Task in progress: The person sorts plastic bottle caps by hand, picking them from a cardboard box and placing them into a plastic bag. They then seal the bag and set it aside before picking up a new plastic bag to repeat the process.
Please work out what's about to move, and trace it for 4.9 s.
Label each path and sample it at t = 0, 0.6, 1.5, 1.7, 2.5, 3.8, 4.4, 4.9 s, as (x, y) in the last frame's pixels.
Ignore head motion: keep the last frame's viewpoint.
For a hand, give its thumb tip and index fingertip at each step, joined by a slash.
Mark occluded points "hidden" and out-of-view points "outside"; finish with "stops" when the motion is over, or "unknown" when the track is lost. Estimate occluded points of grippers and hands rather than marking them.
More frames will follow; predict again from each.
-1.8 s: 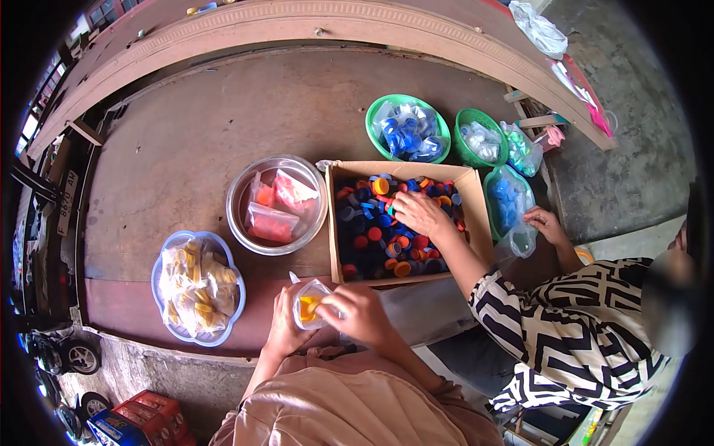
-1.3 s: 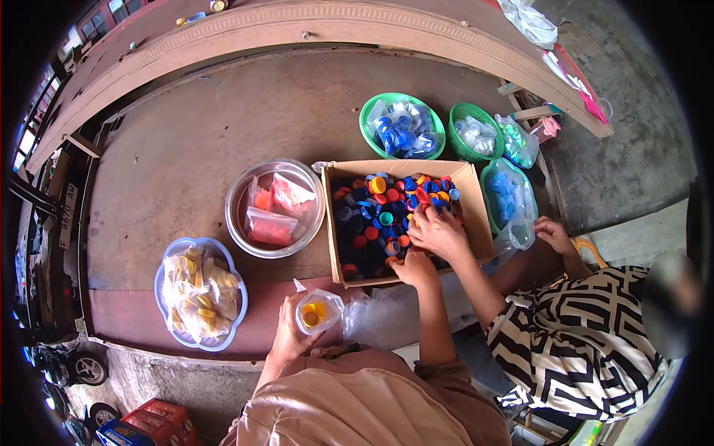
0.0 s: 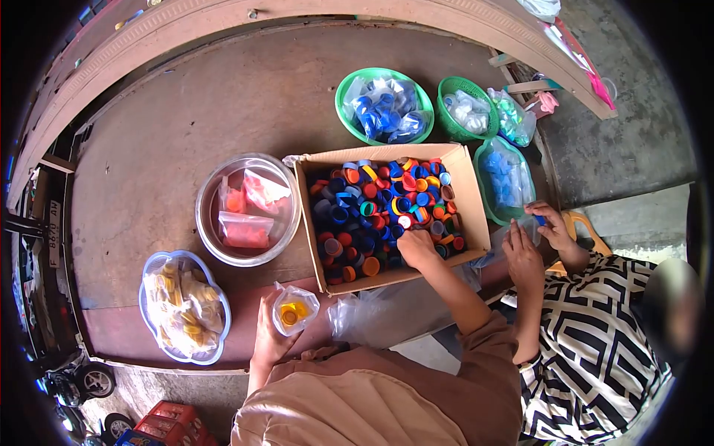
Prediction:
left hand: (304, 326)/(280, 292) (304, 327)/(281, 294) (304, 327)/(280, 294) (306, 328)/(283, 293) (308, 324)/(286, 295) (309, 327)/(286, 296) (305, 341)/(281, 306) (306, 334)/(283, 297)
right hand: (408, 248)/(407, 248) (383, 244)/(387, 241) (393, 234)/(415, 223) (359, 250)/(373, 231) (388, 233)/(410, 219) (387, 244)/(397, 230) (389, 205)/(395, 187) (390, 223)/(398, 210)

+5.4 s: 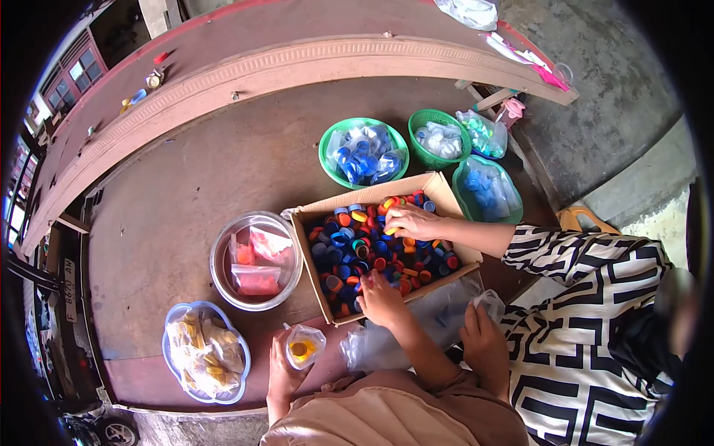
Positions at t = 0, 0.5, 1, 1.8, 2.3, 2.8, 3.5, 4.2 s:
right hand: (356, 297)/(364, 277) (334, 245)/(344, 225) (376, 259)/(379, 255) (331, 251)/(327, 236) (388, 252)/(384, 243) (348, 307)/(334, 272) (391, 228)/(387, 207) (394, 246)/(376, 225)

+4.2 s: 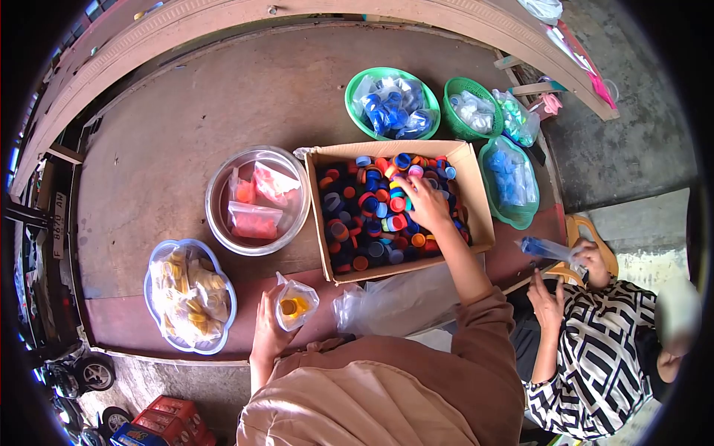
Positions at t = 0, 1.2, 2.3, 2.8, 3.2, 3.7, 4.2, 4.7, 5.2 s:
clear plastic bag with yellow caps: (295, 303) (294, 305) (289, 331) (308, 346) (303, 380) (299, 384) (304, 376) (304, 360) (303, 346)
left hand: (302, 321)/(284, 287) (300, 322)/(281, 289) (309, 339)/(262, 312) (247, 347)/(266, 298) (324, 385)/(272, 345) (308, 388)/(257, 355) (308, 384)/(302, 365) (302, 382)/(302, 347) (305, 353)/(312, 337)
right hand: (413, 207)/(399, 181) (377, 217)/(381, 201) (298, 337)/(296, 311) (325, 323)/(311, 320) (313, 370)/(305, 363) (307, 371)/(295, 364) (303, 369)/(291, 362) (302, 336)/(303, 316) (335, 305)/(333, 299)

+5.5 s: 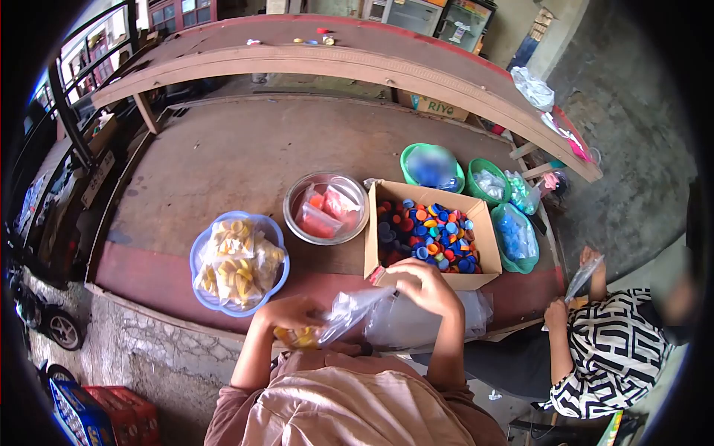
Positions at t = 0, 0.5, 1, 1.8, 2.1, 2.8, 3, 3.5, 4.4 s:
clear plastic bag with yellow caps: (337, 317) (340, 327) (339, 317) (343, 315) (346, 308) (373, 308) (367, 302) (351, 296) (344, 290)
left hand: (326, 327)/(326, 318) (332, 335)/(333, 329) (333, 331)/(335, 326) (316, 332)/(324, 322) (318, 332)/(327, 316) (320, 330)/(331, 317) (327, 324)/(337, 306) (331, 314)/(326, 306) (312, 300)/(307, 292)
right hand: (396, 287)/(391, 269) (355, 321)/(354, 314) (354, 318)/(351, 294) (426, 269)/(437, 250) (387, 308)/(384, 294) (433, 286)/(436, 263) (403, 286)/(406, 274) (371, 290)/(363, 275) (377, 278)/(376, 270)

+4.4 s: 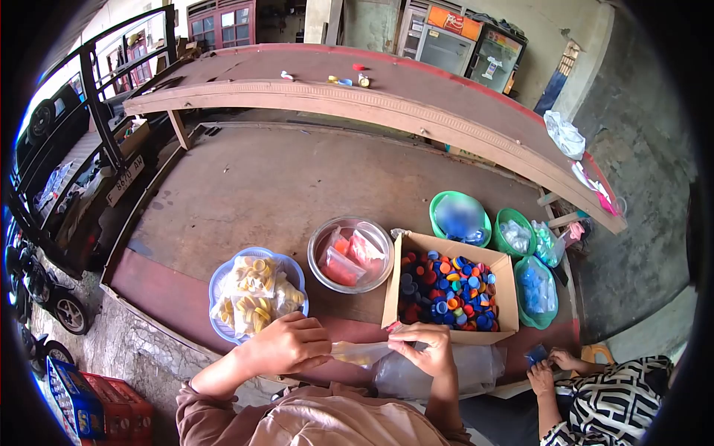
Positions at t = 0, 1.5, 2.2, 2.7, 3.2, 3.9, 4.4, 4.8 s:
clear plastic bag with yellow caps: (359, 353) (351, 287) (349, 356) (347, 343) (336, 330) (329, 332) (326, 335) (325, 336)
left hand: (327, 360)/(324, 353) (321, 285)/(321, 281) (330, 363)/(343, 357) (318, 352)/(322, 354) (315, 343)/(323, 349) (315, 343)/(314, 338) (308, 334)/(307, 328) (304, 334)/(309, 326)
right hand: (392, 343)/(392, 336) (384, 295)/(377, 294) (369, 382)/(365, 360) (354, 366)/(351, 354) (353, 355)/(354, 351) (436, 300)/(447, 276) (444, 287)/(448, 274) (430, 282)/(442, 267)

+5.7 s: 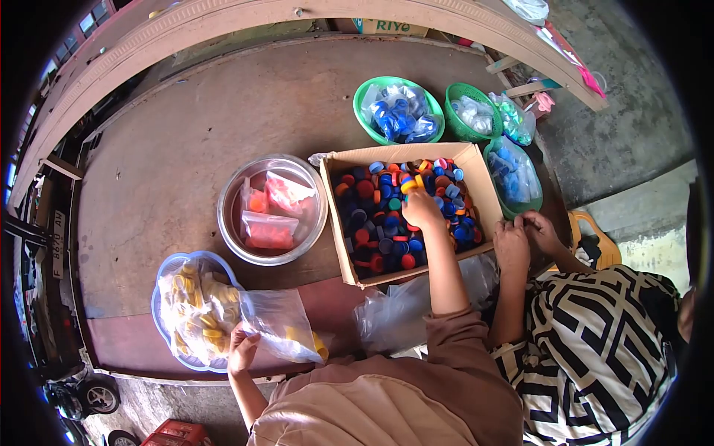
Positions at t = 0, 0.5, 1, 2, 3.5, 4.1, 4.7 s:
right hand: (400, 205)/(407, 195) (366, 234)/(373, 213) (426, 237)/(439, 239) (430, 212)/(440, 207) (425, 176)/(434, 178) (388, 241)/(400, 222) (453, 212)/(468, 212)

